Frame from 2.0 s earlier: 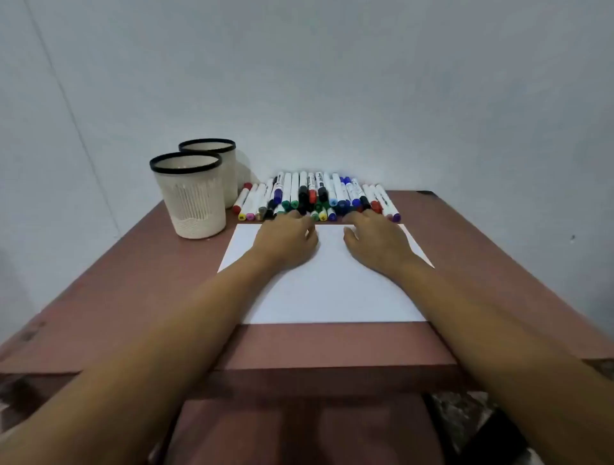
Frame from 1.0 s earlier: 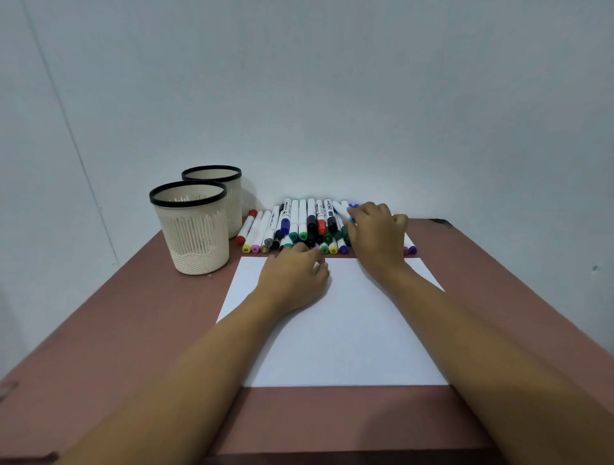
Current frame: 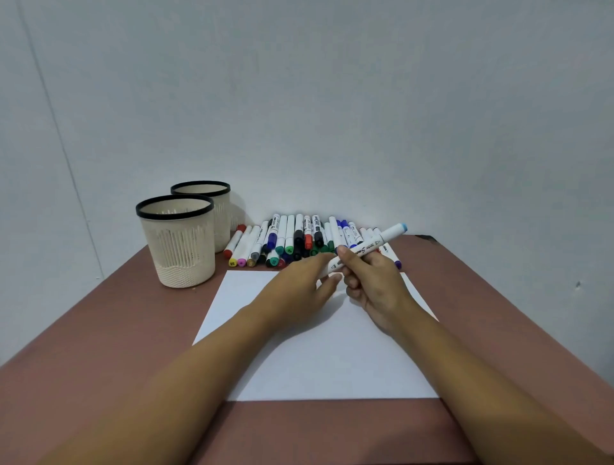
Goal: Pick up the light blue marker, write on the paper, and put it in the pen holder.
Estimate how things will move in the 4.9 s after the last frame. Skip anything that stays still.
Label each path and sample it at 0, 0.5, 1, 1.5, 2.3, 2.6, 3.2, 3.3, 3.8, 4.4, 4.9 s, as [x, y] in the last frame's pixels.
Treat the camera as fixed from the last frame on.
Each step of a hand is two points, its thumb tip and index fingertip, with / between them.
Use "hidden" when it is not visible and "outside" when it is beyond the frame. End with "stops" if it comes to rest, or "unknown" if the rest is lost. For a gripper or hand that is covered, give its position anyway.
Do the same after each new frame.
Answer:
light blue marker: [366, 246] [360, 244] [442, 243] [438, 232] [418, 243] [421, 243] [435, 249] [431, 251] [427, 249] [430, 250] [437, 251]
left hand: [338, 270]/[340, 251] [337, 261]/[334, 253] [301, 277]/[302, 271] [301, 277]/[304, 270] [301, 278]/[304, 271] [305, 278]/[304, 270] stops
right hand: [337, 246]/[339, 260] [341, 238]/[341, 250] [410, 255]/[408, 256] [404, 247]/[402, 253] [385, 256]/[388, 263] [388, 257]/[391, 263] [396, 246]/[404, 251] [395, 258]/[397, 257] [388, 259]/[402, 264] [396, 258]/[407, 264] [401, 259]/[413, 263]

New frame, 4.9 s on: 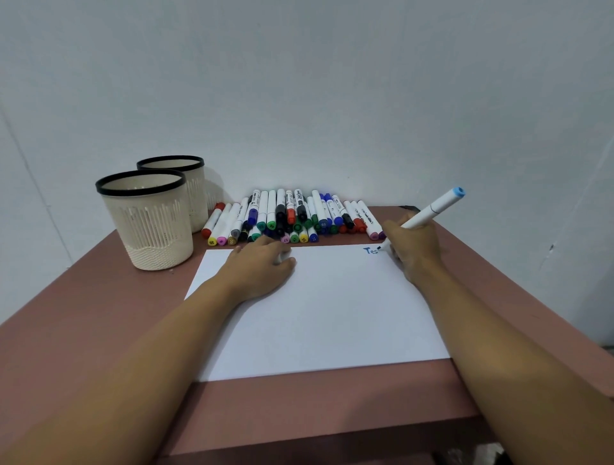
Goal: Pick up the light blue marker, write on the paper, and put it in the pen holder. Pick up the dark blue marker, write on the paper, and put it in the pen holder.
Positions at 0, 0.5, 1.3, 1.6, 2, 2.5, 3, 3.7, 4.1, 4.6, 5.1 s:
light blue marker: [422, 218] [422, 217] [442, 211] [397, 203] [373, 211] [361, 219] [360, 212] [208, 121] [148, 117] [142, 138] [138, 157]
left hand: [294, 254]/[291, 244] [294, 255]/[291, 245] [283, 253]/[280, 251] [302, 241]/[302, 228] [313, 243]/[310, 232] [328, 245]/[320, 248] [329, 237]/[328, 237] [197, 93]/[181, 64] [138, 86]/[131, 75] [195, 136]/[186, 113] [280, 247]/[277, 257]
right hand: [386, 228]/[398, 232] [389, 225]/[400, 231] [407, 214]/[406, 220] [360, 202]/[358, 218] [339, 203]/[340, 222] [333, 214]/[347, 229] [330, 201]/[340, 226] [315, 253]/[312, 244] [315, 253]/[309, 245] [314, 252]/[310, 244] [317, 252]/[311, 251]

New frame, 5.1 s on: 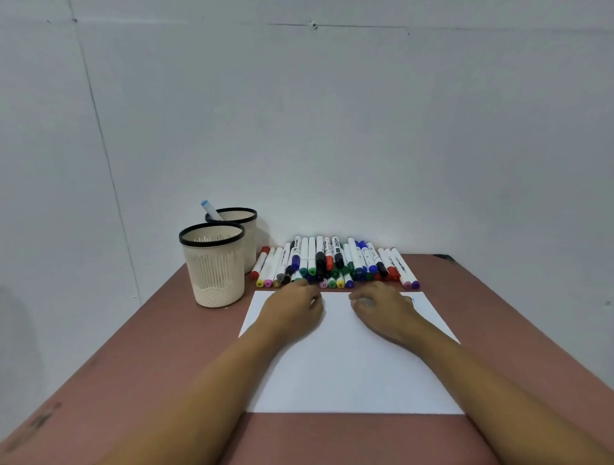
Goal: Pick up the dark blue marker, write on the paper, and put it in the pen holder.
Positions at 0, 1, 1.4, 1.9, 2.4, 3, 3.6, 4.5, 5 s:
dark blue marker: [355, 254] [368, 239] [354, 276] [372, 278] [371, 276] [363, 317] [368, 275] [405, 259] [464, 259]
left hand: [320, 293]/[316, 301] [323, 301]/[324, 299] [337, 292]/[326, 263] [344, 293]/[335, 288] [347, 294]/[335, 294] [340, 291]/[346, 249] [342, 291]/[333, 293] [328, 290]/[321, 273] [311, 301]/[322, 292]
right hand: [353, 298]/[346, 297] [386, 247]/[381, 238] [391, 262]/[377, 265] [346, 272]/[350, 286] [348, 270]/[350, 286] [338, 282]/[349, 310] [348, 271]/[346, 285] [393, 246]/[387, 256] [418, 270]/[424, 271]

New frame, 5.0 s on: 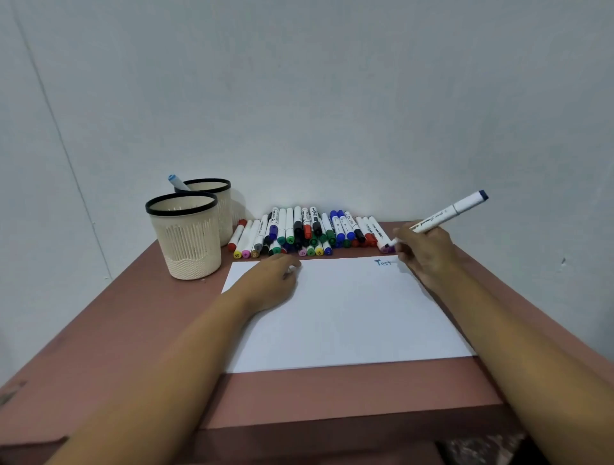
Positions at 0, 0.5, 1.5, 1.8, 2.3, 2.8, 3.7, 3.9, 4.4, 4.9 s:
dark blue marker: [437, 219] [425, 234] [428, 231] [426, 232] [432, 232] [428, 232] [432, 231] [440, 232] [427, 217] [383, 228]
left hand: [290, 268]/[300, 260] [293, 268]/[301, 261] [293, 269]/[301, 261] [293, 270]/[301, 262] [293, 269]/[301, 262] [293, 269]/[301, 261] [293, 269]/[301, 261] [294, 268]/[301, 261] [305, 246]/[315, 236] [329, 263]/[324, 251]
right hand: [394, 233]/[400, 233] [388, 250]/[395, 252] [390, 247]/[401, 252] [390, 250]/[403, 255] [394, 248]/[410, 253] [391, 248]/[409, 254] [395, 248]/[410, 253] [405, 248]/[413, 251] [381, 222]/[384, 229] [349, 235]/[351, 236]

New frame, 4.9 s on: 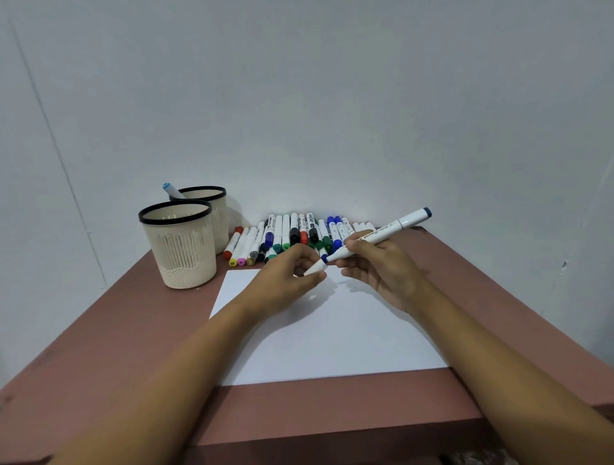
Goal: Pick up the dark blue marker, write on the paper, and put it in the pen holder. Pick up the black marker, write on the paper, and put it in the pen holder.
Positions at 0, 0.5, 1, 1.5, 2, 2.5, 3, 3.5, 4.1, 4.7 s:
dark blue marker: [377, 235] [365, 242] [363, 241] [362, 238] [278, 211] [182, 141] [176, 166] [171, 189] stops
black whiteboard marker: [348, 226] [348, 226] [348, 226] [348, 226] [348, 226] [348, 226] [348, 226] [348, 226] [329, 220] [314, 215]
left hand: [325, 270]/[319, 258] [327, 263]/[330, 264] [333, 261]/[338, 254] [333, 255]/[338, 250] [257, 195]/[251, 193] [167, 120]/[161, 113] [216, 179]/[208, 165] [319, 284]/[310, 285] stops
right hand: [344, 242]/[346, 243] [334, 244]/[334, 256] [335, 241]/[336, 255] [336, 237]/[332, 250] [340, 270]/[335, 257] [335, 279]/[331, 264] [334, 278]/[331, 264] [337, 275]/[331, 273] [319, 230]/[327, 233] [316, 211]/[328, 226]

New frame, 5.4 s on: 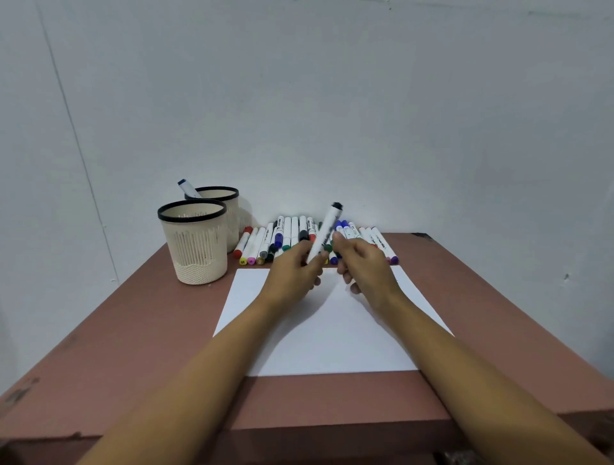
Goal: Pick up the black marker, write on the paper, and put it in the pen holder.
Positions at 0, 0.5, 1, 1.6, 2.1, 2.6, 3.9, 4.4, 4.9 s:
black whiteboard marker: [324, 233] [353, 249] [352, 245] [348, 252] [345, 251] [328, 265] [334, 263] [381, 228] [436, 250]
left hand: [326, 250]/[324, 260] [347, 263]/[342, 280] [348, 260]/[343, 278] [339, 263]/[324, 276] [346, 263]/[342, 271] [322, 261]/[320, 249] [297, 255]/[283, 251] [300, 274]/[296, 269] [301, 285]/[296, 283]
right hand: [333, 233]/[332, 256] [345, 234]/[348, 252] [344, 227]/[347, 248] [347, 232]/[346, 252] [339, 232]/[346, 250] [329, 271]/[336, 267] [319, 264]/[328, 259] [372, 248]/[365, 234] [408, 256]/[409, 263]

